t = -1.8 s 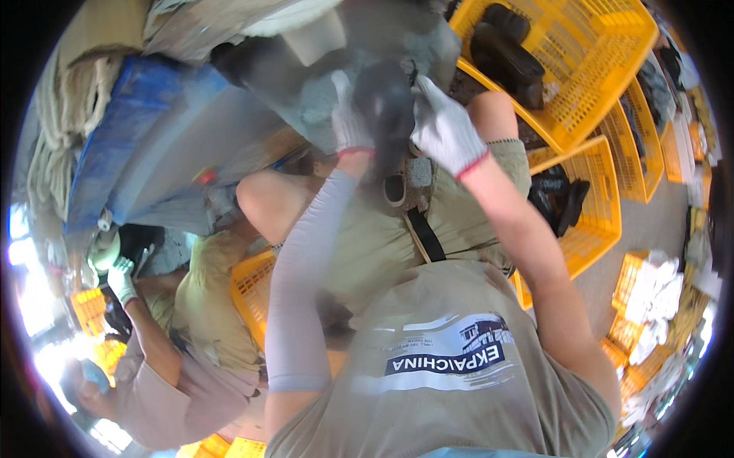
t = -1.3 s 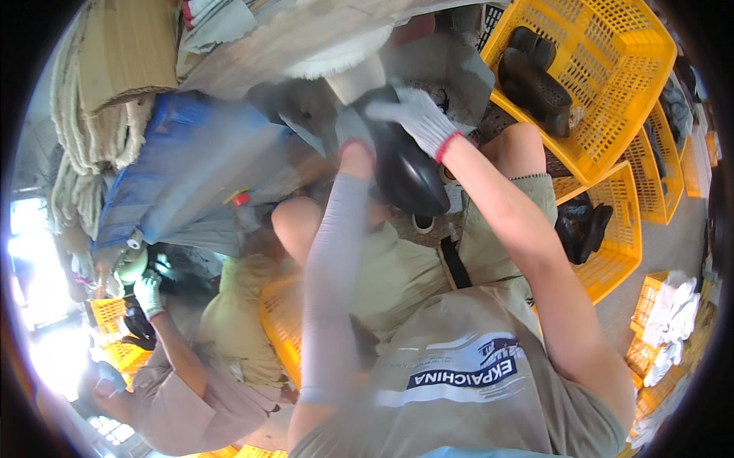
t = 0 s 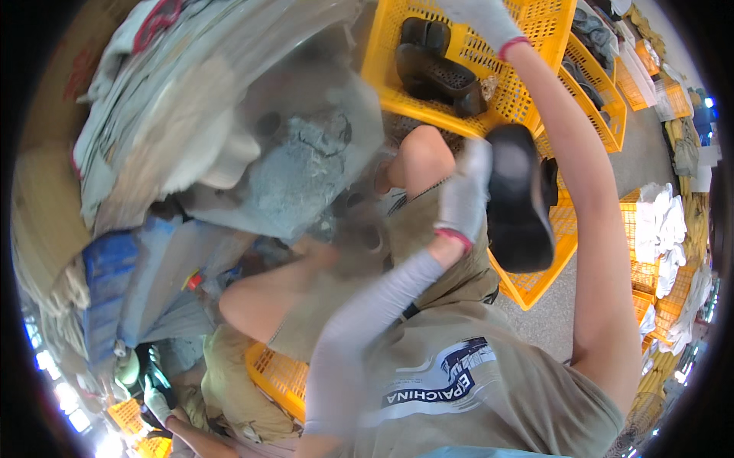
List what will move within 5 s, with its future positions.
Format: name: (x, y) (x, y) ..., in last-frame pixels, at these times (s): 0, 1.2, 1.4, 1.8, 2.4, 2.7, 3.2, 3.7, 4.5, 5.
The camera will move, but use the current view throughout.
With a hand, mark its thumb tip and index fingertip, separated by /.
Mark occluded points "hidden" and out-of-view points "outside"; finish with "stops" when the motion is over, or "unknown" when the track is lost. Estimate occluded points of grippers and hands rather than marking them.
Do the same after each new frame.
black leather shoe: (435, 73) (291, 113) (286, 130) (321, 120) (286, 128) (298, 156) (328, 154) (333, 159) (295, 136) (323, 181)
left hand: (472, 159)/(470, 153) (261, 133)/(271, 127) (277, 149)/(265, 150) (282, 114)/(291, 122) (264, 152)/(254, 147) (290, 158)/(290, 160) (302, 143)/(315, 136) (246, 167)/(266, 161) (249, 160)/(263, 139) (256, 161)/(268, 146)
right hand: (442, 15)/(443, 8) (299, 128)/(311, 94) (291, 123)/(298, 106) (322, 156)/(335, 90) (302, 125)/(295, 106) (287, 112)/(287, 103) (310, 170)/(324, 121) (320, 226)/(319, 192) (269, 189)/(274, 161) (282, 209)/(280, 178)

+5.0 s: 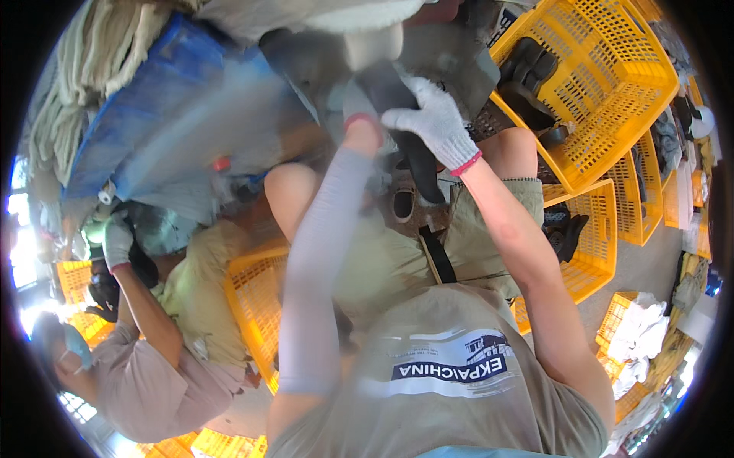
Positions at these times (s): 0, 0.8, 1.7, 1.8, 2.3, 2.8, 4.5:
black leather shoe: (404, 128) (424, 161) (384, 91) (428, 138) (433, 151) (407, 159) (510, 174)
left hand: (363, 73)/(375, 69) (360, 83)/(377, 78) (368, 75)/(384, 72) (364, 66)/(382, 67) (383, 80)/(395, 80) (365, 89)/(380, 87) (412, 123)/(423, 95)
right hand: (386, 120)/(392, 94) (385, 130)/(388, 85) (374, 95)/(391, 85) (373, 101)/(384, 85) (439, 154)/(437, 142) (395, 128)/(408, 113) (530, 179)/(522, 135)

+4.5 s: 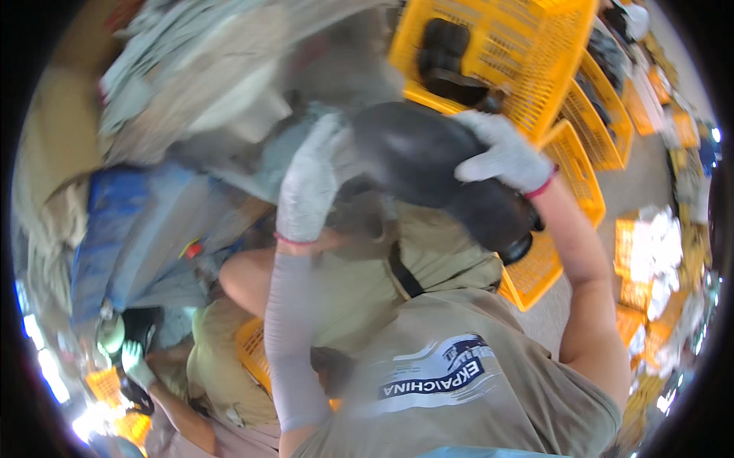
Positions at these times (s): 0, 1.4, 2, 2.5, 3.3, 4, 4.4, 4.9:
black leather shoe: (442, 172) (541, 201) stops
black leather shoe: (492, 101) (331, 86) (312, 133) (351, 102) (306, 139) (341, 130) (304, 133) (302, 128)
left hand: (322, 168)/(328, 134) (301, 89)/(314, 79) (300, 115)/(293, 125) (312, 85)/(328, 89) (302, 133)/(287, 143) (353, 134)/(348, 132) (271, 129)/(285, 119) (262, 134)/(280, 121)
right hand: (452, 176)/(434, 133) (345, 99)/(368, 56) (314, 86)/(321, 86) (365, 125)/(391, 66) (317, 85)/(323, 86) (369, 187)/(368, 151) (283, 180)/(286, 151) (290, 166)/(291, 138)

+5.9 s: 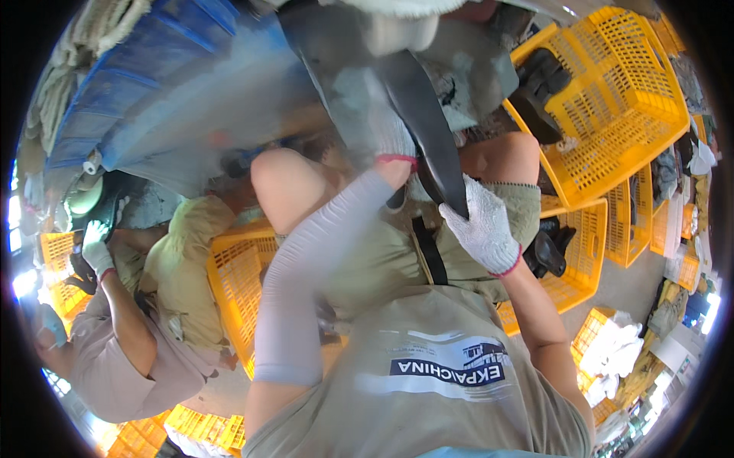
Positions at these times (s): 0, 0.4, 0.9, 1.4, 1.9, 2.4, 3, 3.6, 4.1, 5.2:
black leather shoe: (427, 132) (422, 123) (417, 132) (423, 142) (414, 129) (399, 81) (423, 136) (417, 131) (401, 121) hidden
left hand: (405, 78)/(403, 70) (381, 57)/(389, 62) (397, 83)/(380, 71) (375, 74)/(394, 81) (375, 92)/(403, 83) (363, 39)/(391, 43) (362, 36)/(384, 39) (357, 59)/(389, 49) (380, 73)/(390, 68) (410, 106)/(436, 126)
right hand: (443, 201)/(444, 177) (434, 174)/(441, 149) (432, 216)/(436, 194) (446, 159)/(450, 109) (408, 150)/(427, 116) (412, 112)/(422, 83) (389, 111)/(389, 82) (438, 117)/(429, 98) (400, 92)/(391, 62) (540, 129)/(543, 124)

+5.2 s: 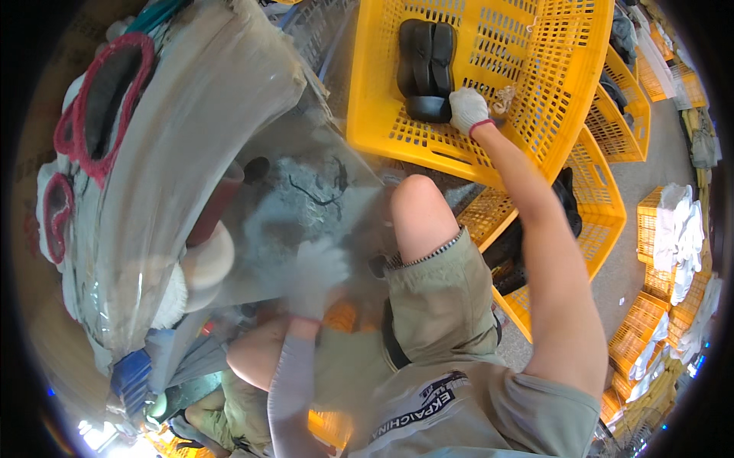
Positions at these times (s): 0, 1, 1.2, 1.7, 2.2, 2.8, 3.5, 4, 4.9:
black leather shoe: (430, 109) (279, 175) (263, 189) (299, 212) (272, 188) (275, 222) (306, 251) (263, 257) (298, 292)
left hand: (301, 240)/(337, 235) (252, 168)/(270, 151) (250, 195)/(248, 187) (244, 187)/(271, 178) (254, 194)/(257, 191) (274, 233)/(288, 236) (249, 235)/(266, 224) (243, 228)/(266, 203) (244, 265)/(260, 244)
right hand: (461, 116)/(461, 107) (281, 214)/(295, 150) (263, 213)/(272, 184) (296, 273)/(304, 182) (281, 228)/(264, 178) (264, 214)/(266, 176) (321, 326)/(317, 304) (281, 305)/(273, 279) (318, 341)/(300, 294)

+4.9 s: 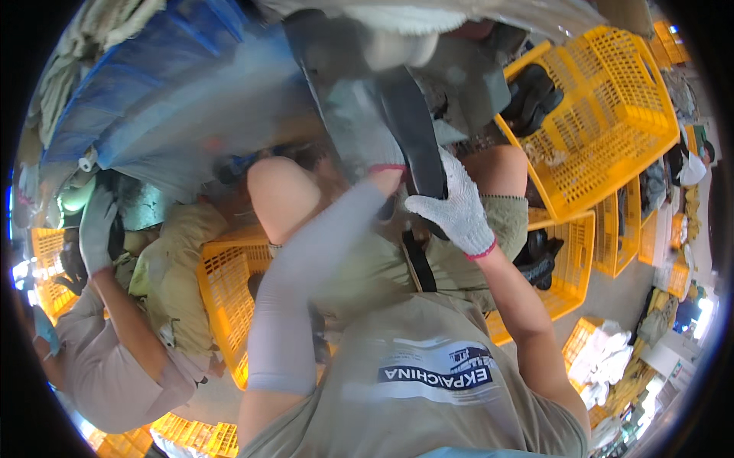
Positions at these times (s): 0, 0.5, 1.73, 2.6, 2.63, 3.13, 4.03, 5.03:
black leather shoe: (415, 140) (405, 152) (411, 115) (401, 105) (421, 130) (442, 149) (394, 178) hidden
left hand: (374, 89)/(396, 88) (362, 75)/(362, 79) (391, 73)/(394, 63) (367, 61)/(387, 60) (366, 58)/(387, 58) (404, 89)/(428, 102) (387, 105)/(387, 99) (408, 148)/(413, 147)
right hand: (405, 192)/(421, 141) (394, 104)/(400, 99) (404, 145)/(407, 105) (391, 110)/(401, 86) (390, 113)/(401, 81) (435, 153)/(434, 133) (395, 142)/(384, 127) (548, 130)/(557, 133)

